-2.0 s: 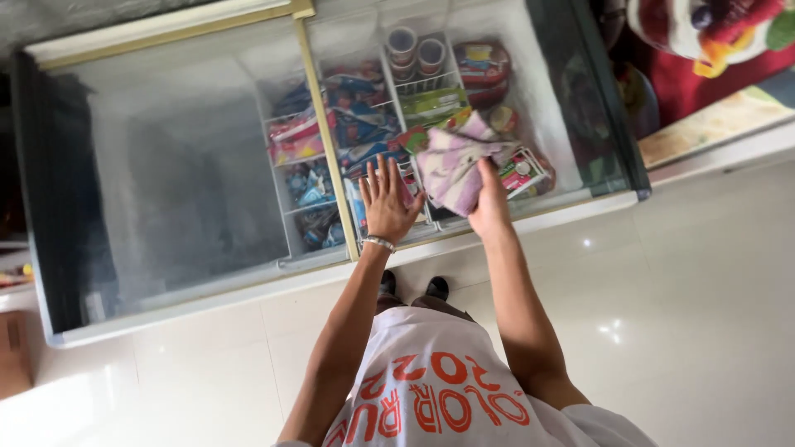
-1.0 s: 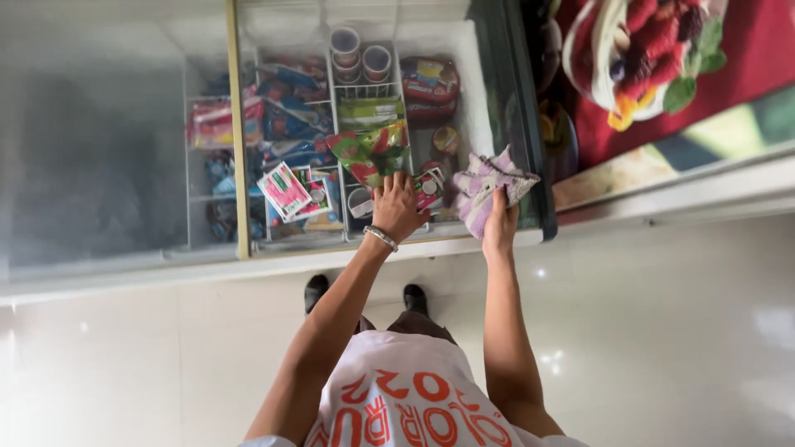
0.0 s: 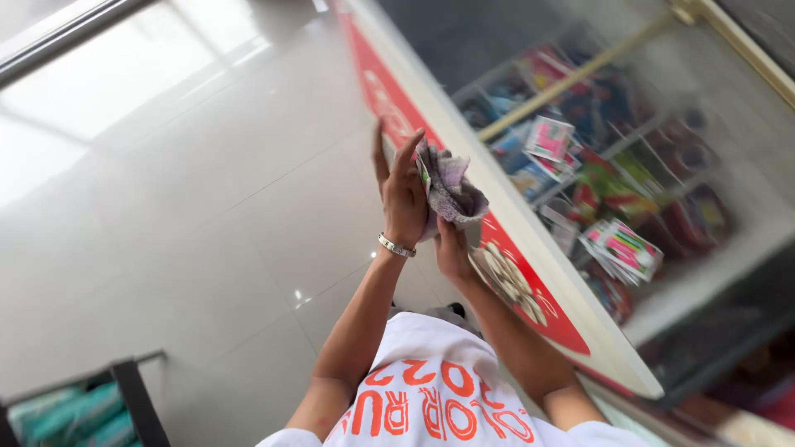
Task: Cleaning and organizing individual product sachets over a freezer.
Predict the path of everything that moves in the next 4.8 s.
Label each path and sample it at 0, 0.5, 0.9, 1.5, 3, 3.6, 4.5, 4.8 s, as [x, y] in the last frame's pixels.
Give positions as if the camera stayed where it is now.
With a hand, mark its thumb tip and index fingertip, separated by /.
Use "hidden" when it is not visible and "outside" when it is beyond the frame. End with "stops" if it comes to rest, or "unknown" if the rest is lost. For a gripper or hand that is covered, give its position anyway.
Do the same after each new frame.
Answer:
purple and white striped cloth: [450, 189] [211, 237] [114, 246] [143, 285] [269, 164] [385, 130] [373, 114] [447, 142]
pink and green sachet: hidden hidden hidden [77, 347] [220, 200] [336, 151] hidden hidden
left hand: [409, 177]/[417, 135] [108, 250]/[114, 210] [98, 298]/[74, 286] [67, 348]/[20, 374] [252, 205]/[215, 178] [326, 163]/[312, 127] [344, 109]/[346, 76] [429, 121]/[438, 92]
right hand: [442, 214]/[442, 191] [214, 261]/[207, 242] [136, 260]/[135, 256] [150, 270]/[133, 294] [275, 175]/[261, 173] [380, 141]/[366, 136] [368, 127]/[372, 114] [449, 146]/[448, 133]

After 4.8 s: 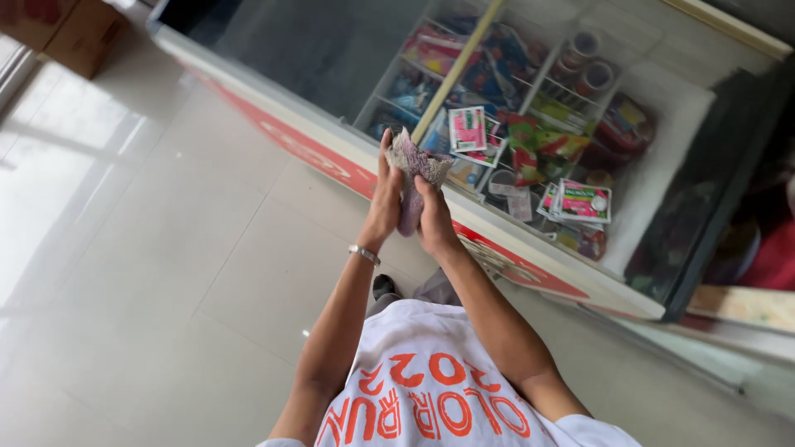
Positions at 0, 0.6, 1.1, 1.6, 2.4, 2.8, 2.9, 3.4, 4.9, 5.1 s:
purple and white striped cloth: [416, 171] [536, 164] [589, 142] [655, 229] [700, 240] [569, 146] [520, 144] [220, 292] outside outside
pink and green sachet: [584, 201] [584, 201] [584, 201] [584, 201] [610, 166] [567, 110] hidden hidden outside outside
left hand: [399, 164]/[386, 131] [489, 160]/[496, 134] [578, 158]/[578, 156] [610, 180]/[607, 188] [617, 184]/[620, 161] [540, 108]/[575, 106] [496, 100]/[520, 87] [161, 319]/[167, 267] outside outside
right hand: [423, 175]/[410, 161] [586, 157]/[583, 148] [581, 164]/[590, 152] [679, 244]/[668, 220] [705, 252]/[699, 237] [553, 159]/[583, 127] [504, 157]/[521, 123] [236, 302]/[196, 275] outside outside

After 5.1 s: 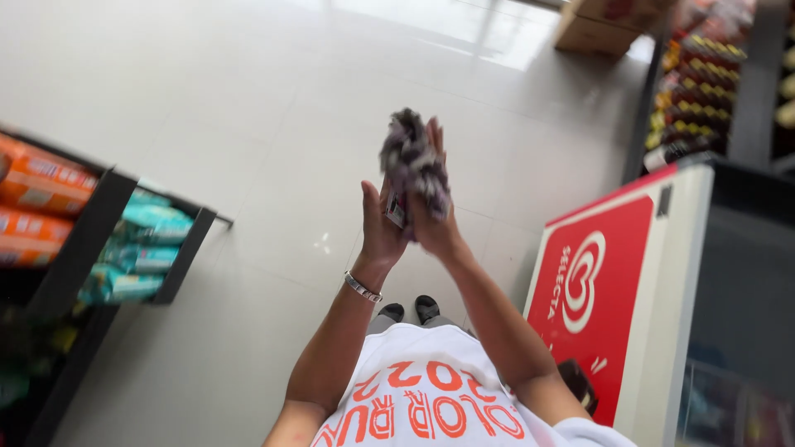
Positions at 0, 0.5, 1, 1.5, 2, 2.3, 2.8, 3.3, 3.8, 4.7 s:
purple and white striped cloth: [415, 164] [471, 228] outside outside outside outside outside outside outside outside
pink and green sachet: [384, 188] [522, 198] [641, 408] outside outside outside stops
left hand: [359, 182]/[401, 150] [499, 179]/[528, 171] [627, 395]/[645, 400] outside outside outside outside outside outside outside
right hand: [408, 183]/[423, 139] [441, 241]/[469, 203] outside outside outside outside outside outside outside outside

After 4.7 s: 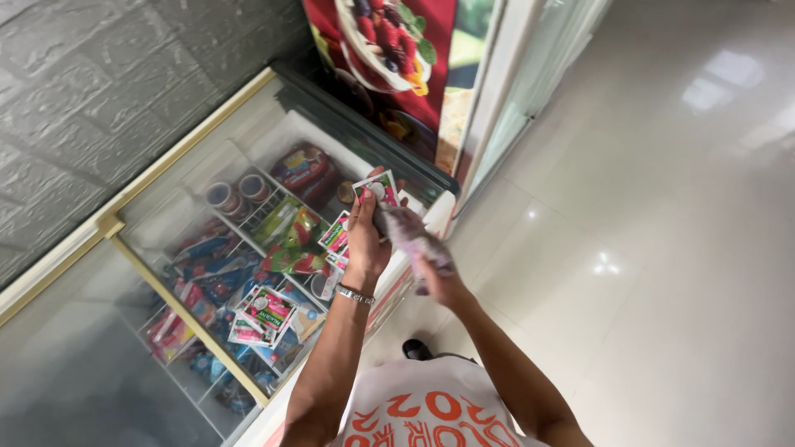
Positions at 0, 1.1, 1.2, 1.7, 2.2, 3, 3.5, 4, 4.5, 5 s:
purple and white striped cloth: [419, 245] [265, 343] [260, 341] [292, 266] [339, 252] [399, 236] [302, 328] outside outside outside
pink and green sachet: [378, 192] [204, 318] [210, 317] [236, 313] [277, 294] [271, 313] [271, 313] [271, 313] [271, 313] hidden
left hand: [366, 192]/[378, 171] [201, 340]/[215, 292] [218, 336]/[227, 298] [235, 309]/[222, 306] [292, 295]/[258, 287] [350, 232]/[343, 229] [286, 347]/[289, 305] outside outside outside
right hand: [426, 246]/[418, 225] [278, 356]/[255, 332] [269, 357]/[243, 329] [292, 270]/[287, 255] [337, 254]/[340, 243] [393, 233]/[396, 222] [301, 346]/[277, 310] outside outside outside

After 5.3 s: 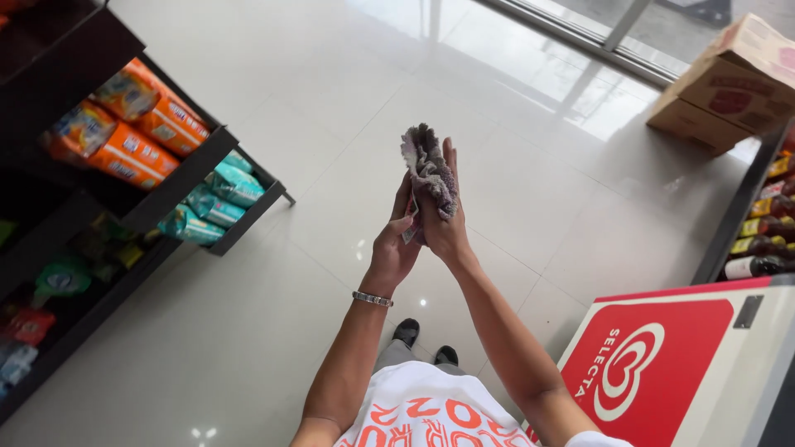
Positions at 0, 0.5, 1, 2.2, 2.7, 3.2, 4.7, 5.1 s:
purple and white striped cloth: [429, 171] [399, 187] [421, 212] [526, 187] [673, 318] outside outside outside
pink and green sachet: [411, 226] hidden hidden [518, 247] [678, 291] outside outside outside
left hand: [398, 211]/[410, 180] [387, 230]/[375, 180] [413, 225]/[411, 174] [520, 248]/[506, 197] [648, 291]/[657, 265] outside outside outside
right hand: [417, 193]/[438, 149] [395, 204]/[404, 156] [422, 243]/[416, 218] [522, 230]/[511, 189] [691, 323]/[692, 302] outside outside outside

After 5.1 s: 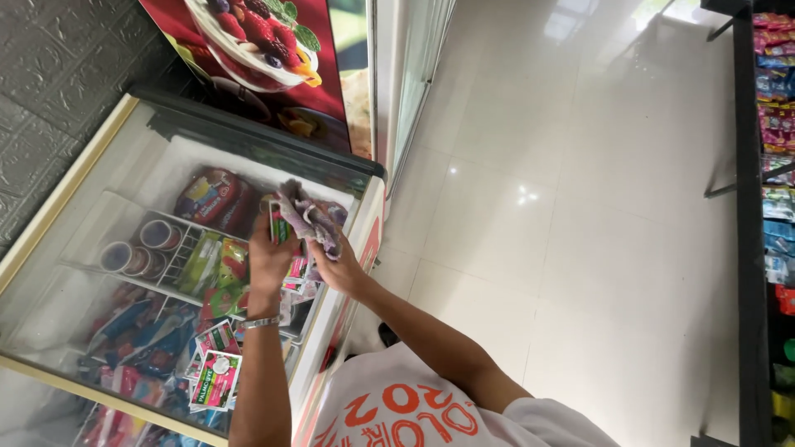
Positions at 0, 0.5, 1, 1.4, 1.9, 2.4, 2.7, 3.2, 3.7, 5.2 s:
purple and white striped cloth: [311, 220] [341, 223] [375, 217] [408, 180] [446, 187] [398, 239] [358, 251] [378, 215] [392, 172] [234, 274]
pink and green sachet: [280, 221] hidden hidden hidden [419, 240] [395, 215] [381, 201] [381, 209] [380, 219] [170, 358]
left hand: [298, 234]/[284, 212] [309, 206]/[316, 188] [361, 227]/[367, 167] [400, 227]/[393, 171] [422, 246]/[414, 199] [381, 215]/[359, 181] [365, 237]/[348, 204] [359, 263]/[367, 216] [363, 237]/[373, 183] [187, 353]/[187, 354]
right hand: [309, 239]/[310, 216] [340, 244]/[336, 223] [373, 233]/[387, 182] [398, 197]/[427, 147] [434, 204]/[455, 173] [394, 252]/[400, 220] [352, 276]/[355, 235] [373, 231]/[377, 198] [385, 196]/[393, 165] [237, 268]/[233, 257]

